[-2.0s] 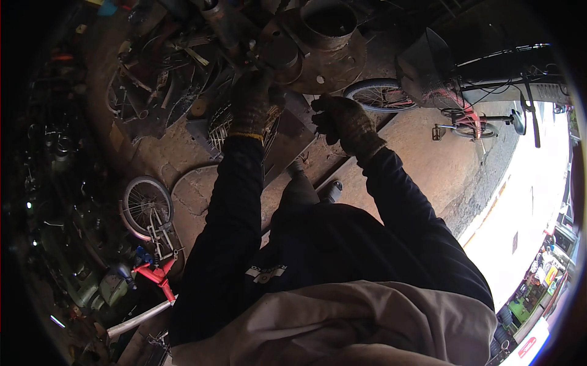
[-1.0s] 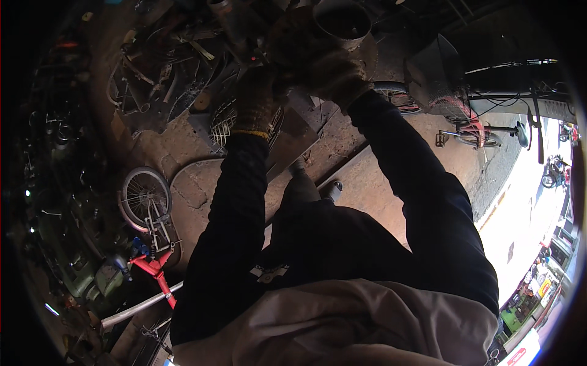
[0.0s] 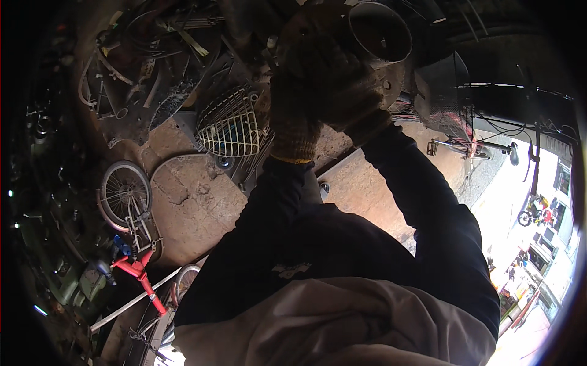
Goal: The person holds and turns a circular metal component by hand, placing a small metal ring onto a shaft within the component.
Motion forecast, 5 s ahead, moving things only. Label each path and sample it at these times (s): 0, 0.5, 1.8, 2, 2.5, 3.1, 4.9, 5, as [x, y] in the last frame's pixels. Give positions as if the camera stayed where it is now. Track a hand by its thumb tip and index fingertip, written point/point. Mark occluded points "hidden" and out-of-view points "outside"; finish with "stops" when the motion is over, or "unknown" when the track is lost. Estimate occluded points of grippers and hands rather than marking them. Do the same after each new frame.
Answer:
thin curved metal rod: hidden hidden [313, 75] [307, 77] [306, 75] [321, 69] [331, 150] [328, 143]
left hand: [291, 83]/[298, 73] [267, 74]/[286, 62] [273, 76]/[275, 60] [272, 63]/[274, 57] [285, 53]/[273, 39] [285, 47]/[272, 41] [295, 119]/[304, 99] [291, 115]/[298, 96]
right hand: [297, 81]/[303, 47] [286, 80]/[300, 42] [343, 131]/[386, 88] [364, 166]/[391, 138] [357, 179]/[375, 156] [354, 178]/[367, 157] [391, 161]/[376, 138] [378, 156]/[367, 136]

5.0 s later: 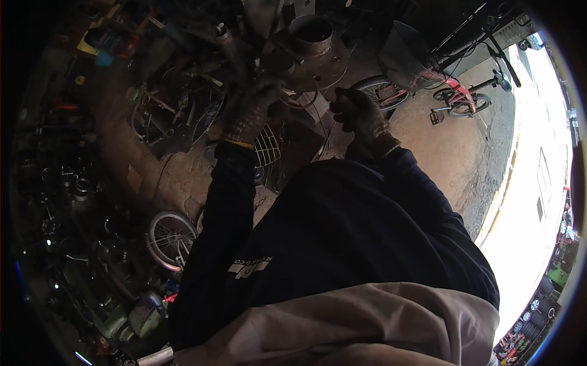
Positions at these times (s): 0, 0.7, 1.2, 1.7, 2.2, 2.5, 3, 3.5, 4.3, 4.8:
thin curved metal rod: [309, 103] [294, 74] [291, 70] [286, 62] [281, 54] [302, 76] [297, 73] hidden hidden [285, 42]
left hand: [279, 92]/[280, 83] [265, 84]/[268, 79] [270, 83]/[270, 70] [278, 89]/[273, 76] [271, 77]/[261, 62] [280, 91]/[277, 84] [278, 89]/[278, 81] [268, 85]/[271, 79] [277, 77]/[274, 63] [253, 66]/[275, 65]
right hand: [341, 95]/[336, 94] [290, 99]/[279, 82] [279, 91]/[271, 78] [289, 90]/[286, 86] [297, 87]/[290, 80] [307, 101]/[303, 94] [294, 101]/[292, 90] [293, 88]/[295, 81] [296, 74]/[293, 61] [316, 64]/[306, 53]

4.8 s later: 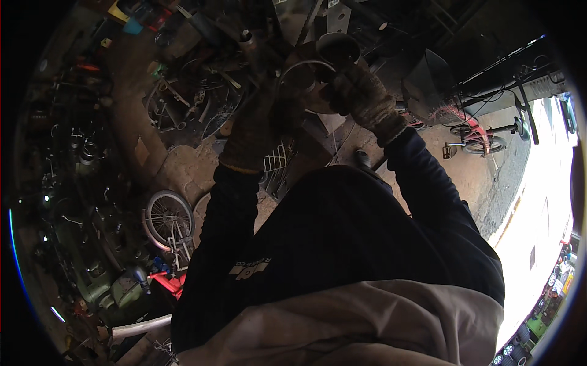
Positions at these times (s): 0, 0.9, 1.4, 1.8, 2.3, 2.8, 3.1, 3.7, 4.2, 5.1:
thin curved metal rod: [307, 61] [301, 40] [207, 124] [185, 67] hidden hidden hidden hidden hidden hidden
left hand: [270, 84]/[293, 85] [274, 95]/[279, 84] [229, 109]/[238, 109] [200, 73]/[203, 70] [222, 118]/[224, 116] [277, 193]/[274, 196] [279, 185]/[274, 186] [284, 175]/[285, 176] [282, 172]/[280, 166] [292, 193]/[290, 191]
right hand: [336, 89]/[328, 75] [352, 68]/[334, 52] [356, 105]/[350, 100] [353, 123]/[355, 126] [363, 130]/[360, 127] [359, 153]/[359, 146] [372, 153]/[373, 145] [378, 155]/[378, 148] [379, 157]/[379, 149] [374, 153]/[375, 146]

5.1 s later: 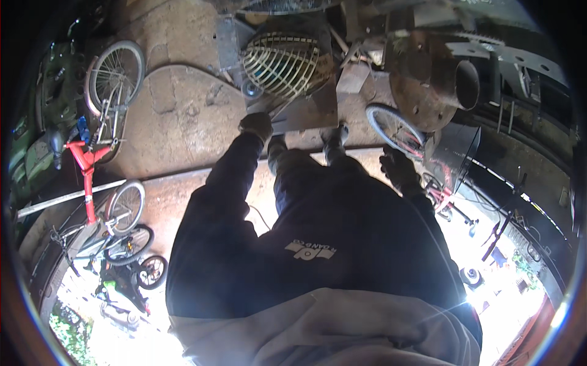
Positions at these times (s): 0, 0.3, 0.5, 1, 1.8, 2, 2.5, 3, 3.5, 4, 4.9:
thin metal rod: [283, 108] [286, 125] [319, 102] [397, 126] [415, 78] [410, 100] [406, 122] hidden hidden hidden [449, 107]
left hand: [266, 126]/[265, 122] [269, 163]/[268, 162] [303, 152]/[300, 147] [394, 147]/[392, 140] [410, 101]/[421, 86] [428, 101]/[462, 97] [408, 88]/[440, 81] [412, 97]/[441, 86] [432, 101]/[446, 86] [437, 96]/[446, 88] [439, 133]/[452, 118]
right hand: [381, 158]/[383, 150] [368, 156]/[370, 145] [353, 151]/[352, 133] [397, 156]/[408, 135] [410, 115]/[417, 104] [422, 117]/[429, 113] [434, 140]/[435, 132] [449, 142]/[451, 130] [478, 123]/[477, 105] [474, 98]/[474, 83] [446, 122]/[454, 109]

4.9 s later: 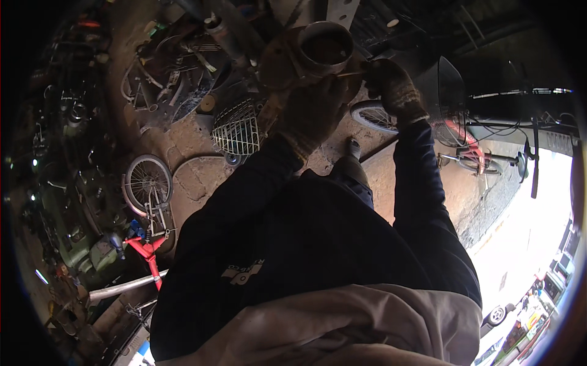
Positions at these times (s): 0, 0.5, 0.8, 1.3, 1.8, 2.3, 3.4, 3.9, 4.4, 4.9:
thin metal rod: [347, 74] [341, 117] [335, 117] hidden hidden hidden hidden hidden hidden hidden
left hand: [347, 105]/[345, 83] [328, 93]/[329, 91] [328, 93]/[329, 98] [312, 88]/[315, 93] [315, 90]/[311, 87] [328, 105]/[334, 65] [351, 81]/[347, 54] [350, 78]/[345, 50] [349, 80]/[337, 55] [336, 78]/[328, 64]
right hand: [368, 86]/[362, 69] [366, 101]/[366, 91] [351, 108]/[341, 110] [342, 98]/[333, 100] [344, 97]/[338, 99] [349, 98]/[347, 94] [374, 41]/[359, 15] [371, 55]/[360, 28] [365, 49]/[342, 20] [363, 49]/[340, 19]

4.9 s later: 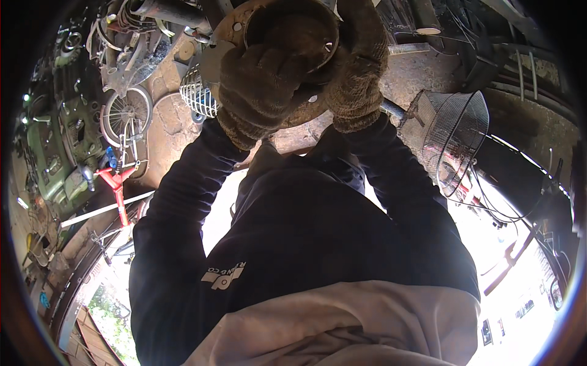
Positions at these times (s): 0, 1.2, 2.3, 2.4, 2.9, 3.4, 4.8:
thin metal rod: hidden hidden [239, 118] [229, 116] [244, 85] [238, 88] hidden
left hand: [311, 80]/[302, 62] [319, 86]/[305, 52] [211, 123]/[222, 117] [212, 124]/[223, 116] [219, 88]/[234, 94] [215, 87]/[232, 95] [222, 88]/[238, 71]
right hand: [352, 67]/outside [326, 54]/[345, 29] [293, 119]/[298, 108] [308, 138]/[312, 128] [290, 151]/[298, 138] [290, 141]/[296, 126] [225, 91]/[215, 57]

